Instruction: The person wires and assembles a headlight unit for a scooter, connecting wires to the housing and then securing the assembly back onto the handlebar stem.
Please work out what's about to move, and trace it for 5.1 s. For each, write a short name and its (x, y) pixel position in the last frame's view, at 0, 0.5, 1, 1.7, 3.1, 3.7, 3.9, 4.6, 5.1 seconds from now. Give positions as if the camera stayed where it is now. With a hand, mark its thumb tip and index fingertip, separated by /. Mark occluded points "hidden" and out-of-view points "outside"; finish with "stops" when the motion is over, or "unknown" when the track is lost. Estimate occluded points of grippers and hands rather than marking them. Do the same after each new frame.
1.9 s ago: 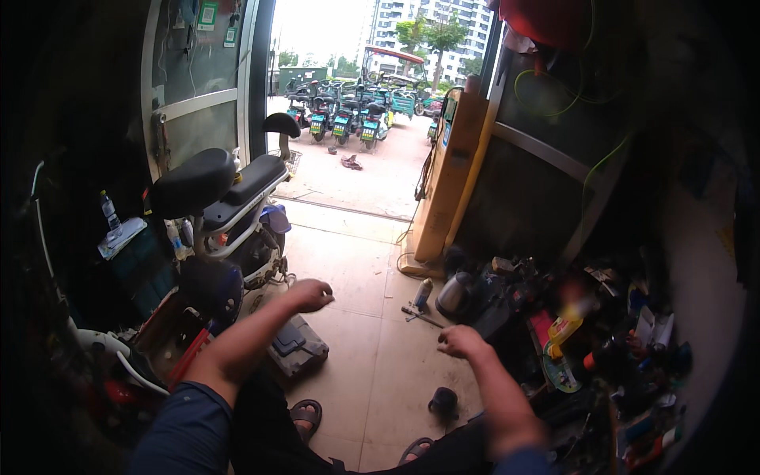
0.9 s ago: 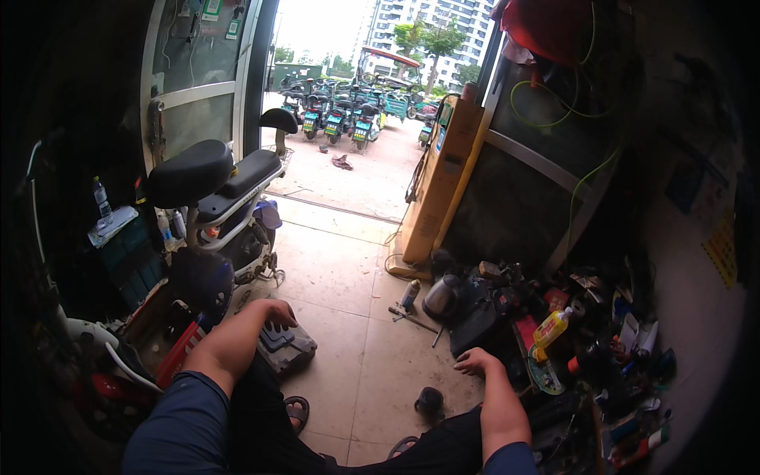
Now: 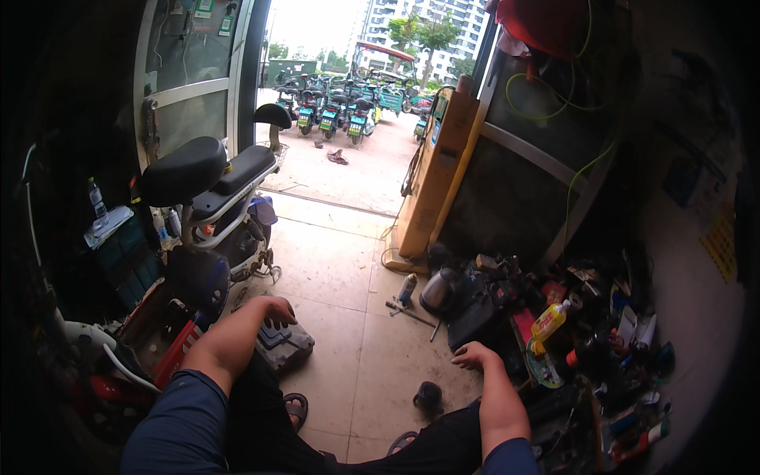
black scooter headlight unit: (427, 395) (427, 395) (427, 395) (427, 395) (427, 395) (427, 395) (424, 390) (424, 346) (427, 340)
left hand: (297, 324)/(293, 322) (281, 316)/(290, 308) (284, 308)/(285, 308) (294, 309)/(298, 310) (324, 314)/(323, 311) (323, 331)/(341, 322) (317, 339)/(333, 328) (318, 359)/(328, 339) (368, 313)/(375, 317)
right hand: (451, 364)/(454, 358) (457, 359)/(459, 349) (467, 353)/(457, 345) (478, 352)/(472, 351) (520, 309)/(518, 323) (415, 389)/(442, 383) (408, 392)/(438, 389) (421, 343)/(416, 345) (442, 317)/(409, 318)

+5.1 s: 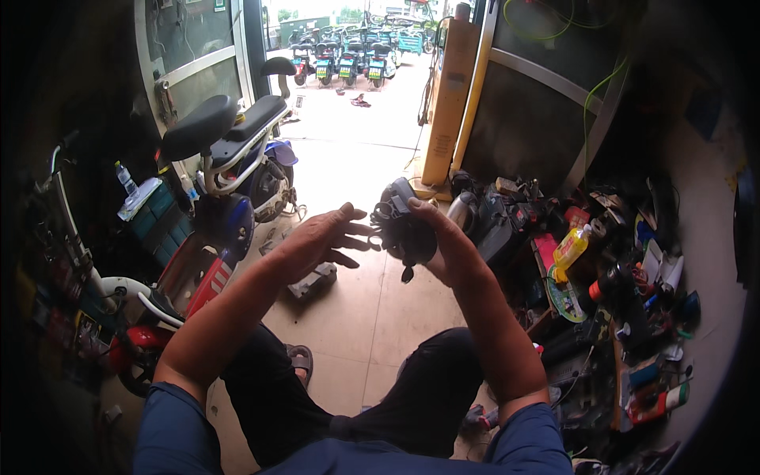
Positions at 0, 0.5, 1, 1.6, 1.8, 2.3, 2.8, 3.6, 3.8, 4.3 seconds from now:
black scooter headlight unit: (404, 226) (383, 224) (373, 243) (357, 256) (353, 258) (345, 262) (335, 262) (332, 266) (337, 263) (339, 260)
left hand: (349, 204)/(366, 217) (354, 255)/(354, 206) (347, 255)/(349, 243) (332, 238)/(349, 253) (332, 240)/(345, 255) (336, 249)/(337, 257) (337, 246)/(343, 259) (340, 256)/(337, 256) (335, 243)/(339, 251) (339, 242)/(346, 244)
right hand: (418, 202)/(391, 209) (407, 194)/(375, 201) (388, 224)/(367, 232) (381, 224)/(349, 238) (377, 233)/(353, 245) (364, 262)/(360, 261) (351, 261)/(352, 265) (351, 256)/(342, 265) (349, 254)/(341, 265) (357, 256)/(346, 261)

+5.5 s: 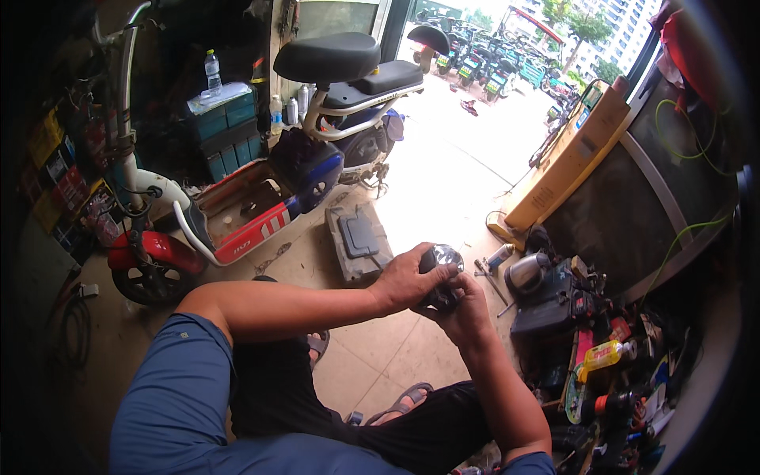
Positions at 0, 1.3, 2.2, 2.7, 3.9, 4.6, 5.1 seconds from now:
black scooter headlight unit: (441, 275) (391, 252) (403, 279) (420, 297) (386, 291) (428, 311) (418, 322)
red-handled cutting pliers: hidden hidden hidden hidden (445, 438) (449, 430) (437, 423)
left hand: (453, 268)/(444, 256) (399, 242)/(395, 222) (398, 295)/(415, 252) (405, 258)/(426, 274) (371, 279)/(393, 265) (424, 299)/(439, 290) (403, 304)/(425, 303)
right hand: (450, 280)/(432, 268) (403, 246)/(387, 245) (410, 314)/(436, 263) (450, 303)/(453, 269) (419, 394)/(419, 392) (431, 429)/(437, 430) (445, 426)/(442, 429)

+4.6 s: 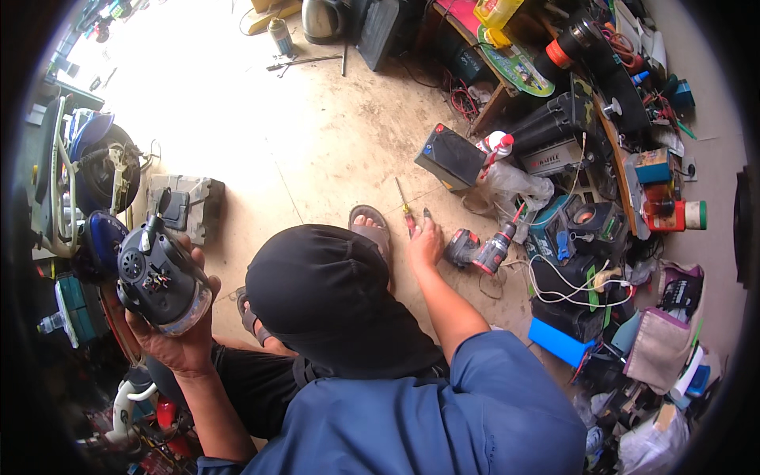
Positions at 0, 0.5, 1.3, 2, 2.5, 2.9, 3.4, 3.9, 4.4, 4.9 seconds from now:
black scooter headlight unit: (163, 279) (173, 297) (179, 349) (188, 333) (194, 329) (196, 327) (190, 330) (168, 369) (124, 385) (111, 351)
red-handled cutting pliers: (427, 222) (382, 265) (204, 417) (198, 412) (214, 402) (201, 393) (189, 347) hidden hidden hidden
left hand: (128, 311)/(154, 239) (139, 323)/(167, 260) (156, 361)/(168, 320) (172, 340)/(182, 310) (174, 332)/(183, 305) (175, 334)/(186, 301) (163, 338)/(177, 300) (143, 378)/(152, 334) (101, 390)/(102, 355) (81, 345)/(93, 320)
right hand: (419, 230)/(427, 223) (425, 215)/(429, 218) (236, 371)/(242, 359) (221, 357)/(240, 347) (246, 350)/(247, 337) (237, 340)/(233, 324) (231, 300)/(236, 294) (411, 175)/(419, 173) (143, 381)/(124, 381) (108, 315)/(107, 297)

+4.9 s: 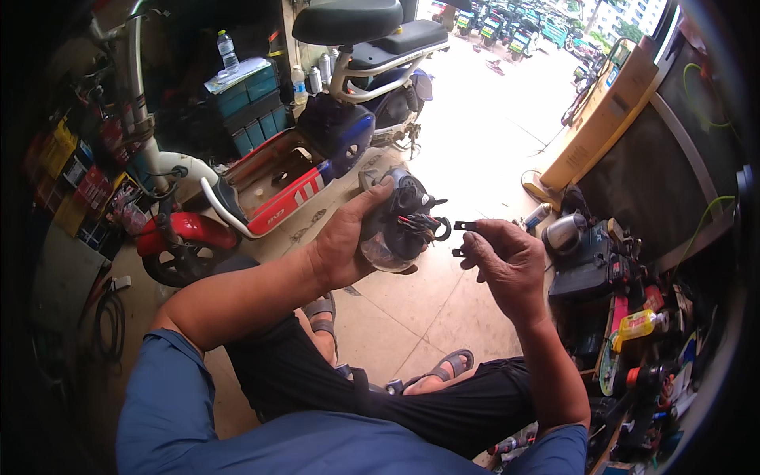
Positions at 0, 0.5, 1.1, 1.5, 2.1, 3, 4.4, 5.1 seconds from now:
black scooter headlight unit: (398, 222) (412, 236) (415, 246) (411, 246) (415, 235) (407, 240) (410, 228) (408, 233)
small black curved clamp: (464, 236) (460, 262) hidden hidden hidden hidden (434, 338) (434, 338)
left hand: (390, 175)/(422, 198) (408, 201)/(429, 218) (417, 215)/(435, 233) (412, 213)/(429, 233) (410, 199)/(427, 214) (408, 205)/(428, 226) (397, 185)/(426, 208) (402, 193)/(427, 212)
right hand: (469, 238)/(467, 227) (445, 268)/(456, 222) (447, 267)/(446, 263) (436, 271)/(436, 254) (448, 263)/(452, 252) (435, 258)/(437, 249) (444, 249)/(449, 241) (435, 268)/(438, 262)

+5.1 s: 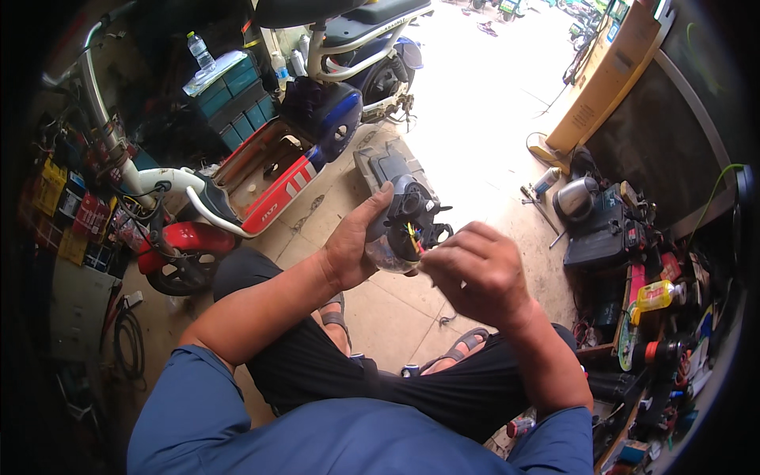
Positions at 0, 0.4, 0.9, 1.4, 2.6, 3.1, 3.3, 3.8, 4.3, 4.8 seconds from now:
black scooter headlight unit: (401, 224) (409, 223) (408, 222) (429, 212) (460, 177) (434, 173) (434, 177) (363, 203) (295, 223) (246, 235)
left hand: (389, 181)/(421, 197) (391, 181)/(430, 198) (398, 196)/(423, 206) (418, 189)/(439, 205) (452, 150)/(465, 161) (413, 135)/(440, 148) (415, 144)/(440, 154) (328, 179)/(364, 171) (246, 216)/(303, 189) (190, 232)/(249, 193)
right hand: (432, 264)/(434, 260) (465, 218)/(463, 217) (422, 265)/(436, 226) (449, 247)/(455, 229) (489, 193)/(482, 192) (520, 190)/(512, 188) (528, 177)/(527, 178) (415, 239)/(412, 224) (386, 297)/(373, 281) (388, 256)/(392, 245)

